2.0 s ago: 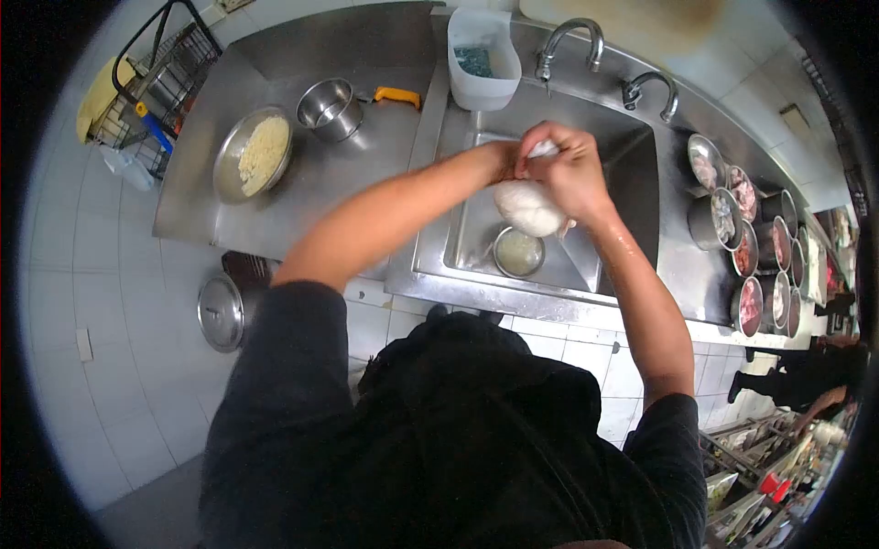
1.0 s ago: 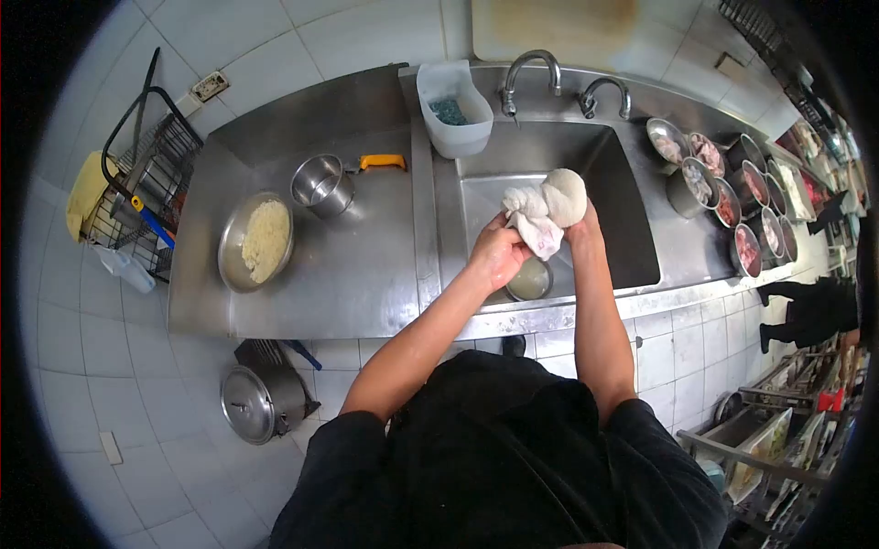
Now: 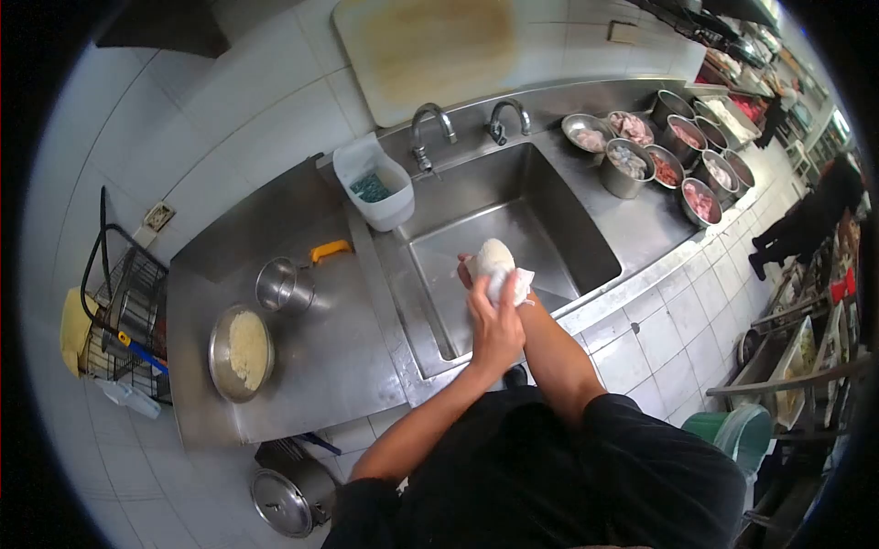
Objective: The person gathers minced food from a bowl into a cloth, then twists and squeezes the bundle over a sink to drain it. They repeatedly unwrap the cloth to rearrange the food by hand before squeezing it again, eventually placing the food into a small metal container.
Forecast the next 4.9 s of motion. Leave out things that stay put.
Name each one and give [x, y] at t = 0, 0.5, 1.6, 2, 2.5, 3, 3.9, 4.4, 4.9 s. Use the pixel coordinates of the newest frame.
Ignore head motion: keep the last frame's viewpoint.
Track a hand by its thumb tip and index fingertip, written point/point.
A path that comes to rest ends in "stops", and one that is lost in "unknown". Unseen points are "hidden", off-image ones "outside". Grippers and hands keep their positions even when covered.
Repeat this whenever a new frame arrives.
white straining cloth: [500, 269] [481, 285] [531, 313] [503, 283] [504, 173] [497, 205] [510, 239] [506, 220] [501, 224]
left hand: [508, 306]/[509, 275] [523, 324]/[552, 298] [534, 332]/[562, 270] [537, 312]/[554, 293] [512, 145]/[505, 158] [470, 167]/[493, 181] [525, 224]/[521, 230] [513, 207]/[509, 213] [507, 211]/[501, 214]
right hand: [478, 257]/[463, 257] [454, 290]/[447, 290] [468, 290]/[462, 293] [481, 269]/[476, 274] [526, 160]/[526, 150] [527, 194]/[530, 183] [513, 295]/[517, 282] [498, 279]/[498, 272] [497, 281]/[493, 279]

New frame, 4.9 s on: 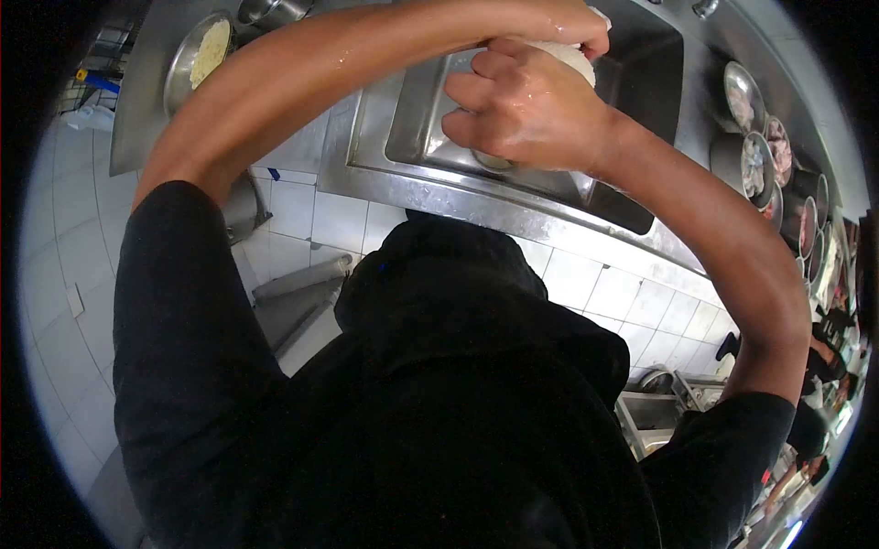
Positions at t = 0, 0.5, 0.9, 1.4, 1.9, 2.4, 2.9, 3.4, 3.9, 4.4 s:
white straining cloth: [566, 59] [570, 33] [568, 23] [558, 51] [542, 103] [507, 133] [488, 131] [515, 145] [486, 158] [511, 129]
left hand: [590, 55]/[580, 51] [588, 26]/[576, 22] [588, 18]/[572, 13] [570, 51]/[561, 55] [517, 68]/[544, 85] [497, 110]/[520, 128] [470, 111]/[498, 126] [460, 167]/[491, 129] [471, 211]/[511, 246] [497, 193]/[535, 199]
right hand: [489, 126]/[482, 121] [485, 102]/[476, 95] [480, 100]/[472, 91] [475, 106]/[474, 108] [579, 62]/[575, 54] [545, 99]/[543, 94] [536, 98]/[519, 86] [565, 119]/[544, 101] [507, 119]/[485, 125] [518, 86]/[494, 105]

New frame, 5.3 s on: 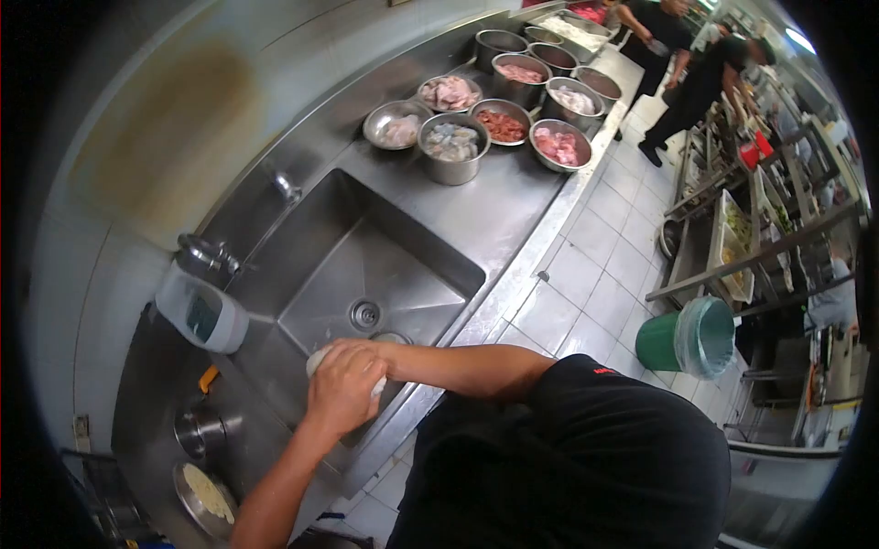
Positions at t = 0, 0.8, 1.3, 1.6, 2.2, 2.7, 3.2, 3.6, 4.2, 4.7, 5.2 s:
white straining cloth: [324, 364] [233, 379] [315, 414] [324, 395] [322, 387] [362, 362] [273, 418] [261, 440] [250, 476] [223, 484] [207, 471]
small metal container: [200, 431] [200, 431] [200, 431] [200, 431] [200, 431] [200, 431] [200, 431] [200, 431] [217, 435] [210, 485] [210, 485]
left hand: [374, 391]/[382, 369] [181, 360]/[195, 360] [301, 349]/[310, 361] [319, 317]/[326, 325] [317, 311]/[317, 318] [352, 325]/[360, 327] [242, 427]/[252, 415] [201, 449]/[216, 447] [225, 455]/[226, 451] [213, 499]/[223, 482] [208, 496]/[197, 489]
right hand: [322, 356]/[323, 369] [222, 339]/[219, 338] [332, 439]/[316, 453] [334, 430]/[313, 433] [332, 409]/[314, 412] [338, 355]/[336, 351] [263, 386]/[264, 384] [249, 426]/[245, 424] [224, 454]/[228, 451] [205, 456]/[207, 451] [192, 439]/[199, 428]

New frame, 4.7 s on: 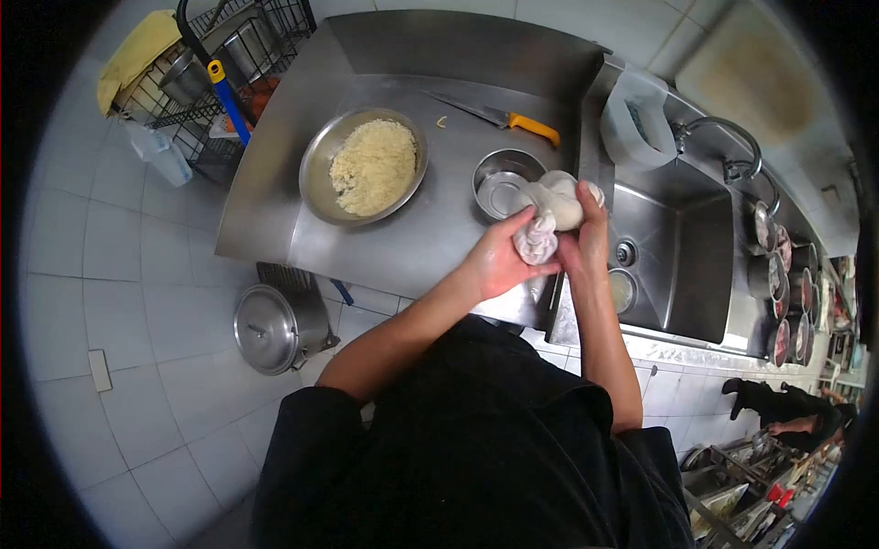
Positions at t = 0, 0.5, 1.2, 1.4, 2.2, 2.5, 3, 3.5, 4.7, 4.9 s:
white straining cloth: [548, 215] [526, 181] [522, 173] [518, 182] [514, 195] [508, 192] [503, 192] [507, 189] [533, 199] [529, 189]
left hand: [523, 208]/[546, 213] [467, 185]/[478, 168] [477, 183]/[475, 173] [471, 189]/[481, 180] [487, 197]/[488, 186] [487, 177]/[495, 170] [484, 174]/[497, 161] [492, 165]/[486, 157] [514, 194]/[511, 185] [514, 202]/[514, 196]
right hand: [582, 186]/[575, 183] [576, 157]/[580, 160] [570, 147]/[573, 152] [569, 160]/[567, 165] [568, 161]/[562, 162] [530, 187]/[524, 167] [519, 187]/[525, 179] [528, 187]/[528, 174] [547, 185]/[552, 185] [543, 180]/[545, 182]

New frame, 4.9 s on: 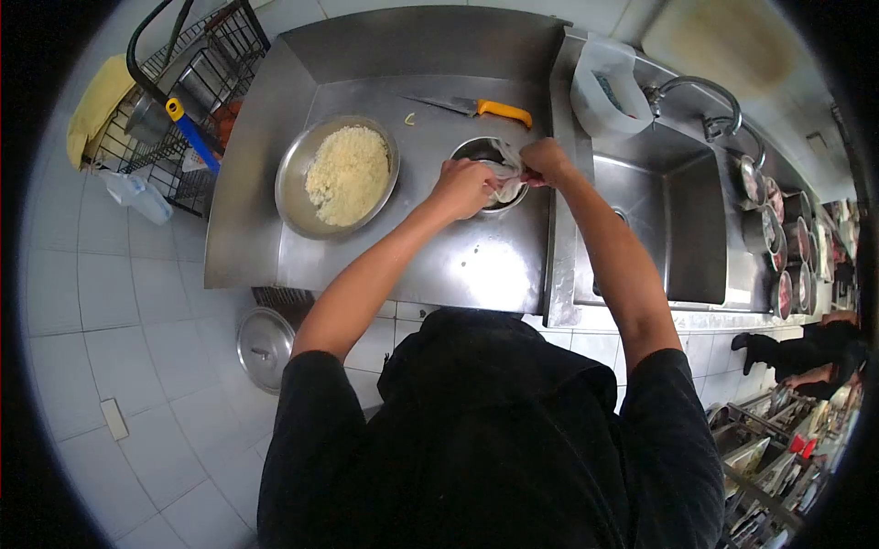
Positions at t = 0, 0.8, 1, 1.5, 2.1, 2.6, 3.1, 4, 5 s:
white straining cloth: [505, 174] [494, 170] [498, 171] [488, 177] [479, 186] [493, 174] [497, 168] [505, 156] [499, 162]
small metal container: [488, 172] [488, 172] [488, 172] [488, 172] [488, 172] [488, 172] hidden hidden [466, 180]
left hand: [490, 190]/[490, 184] [461, 178]/[457, 163] [464, 170]/[458, 162] [458, 177]/[451, 168] [484, 159]/[474, 143] [468, 164]/[453, 155] [486, 165]/[478, 153] [492, 117]/[480, 119] [449, 145]/[441, 154]
right hand: [519, 162]/[521, 165] [517, 151]/[526, 143] [513, 135]/[523, 128] [486, 139]/[490, 132] [492, 163]/[500, 150] [513, 147]/[522, 144] [502, 120]/[507, 123] [507, 79]/[511, 78] [515, 96]/[516, 82]

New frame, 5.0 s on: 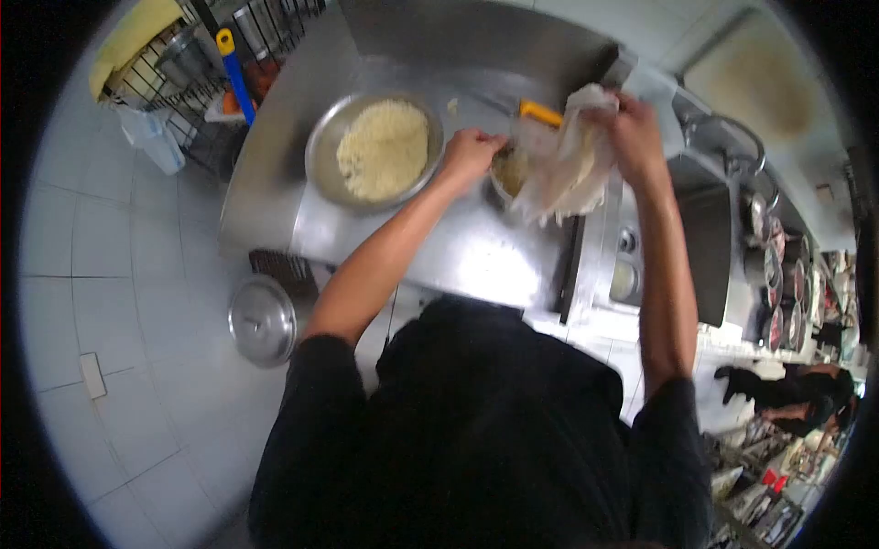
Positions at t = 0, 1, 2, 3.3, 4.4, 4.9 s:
white straining cloth: [567, 162] [577, 123] [485, 211] [484, 242] [466, 222] [466, 222]
small metal container: [512, 174] [494, 113] [497, 120] stops
pressed ball of minced food: [512, 173] [484, 112] [492, 117] stops
handful of loose minced food: [383, 147] [383, 147] [383, 147] [383, 147] [381, 123] [362, 131]
left hand: [506, 138]/[494, 145] [517, 136]/[492, 108] [386, 247]/[395, 234] [430, 211]/[421, 188] [372, 117]/[359, 120] [354, 119]/[352, 126]
right hand: [596, 105]/[594, 92] [626, 79]/[620, 66] [606, 235]/[593, 205] [547, 151]/[549, 155] [381, 119]/[404, 115] [366, 120]/[376, 122]

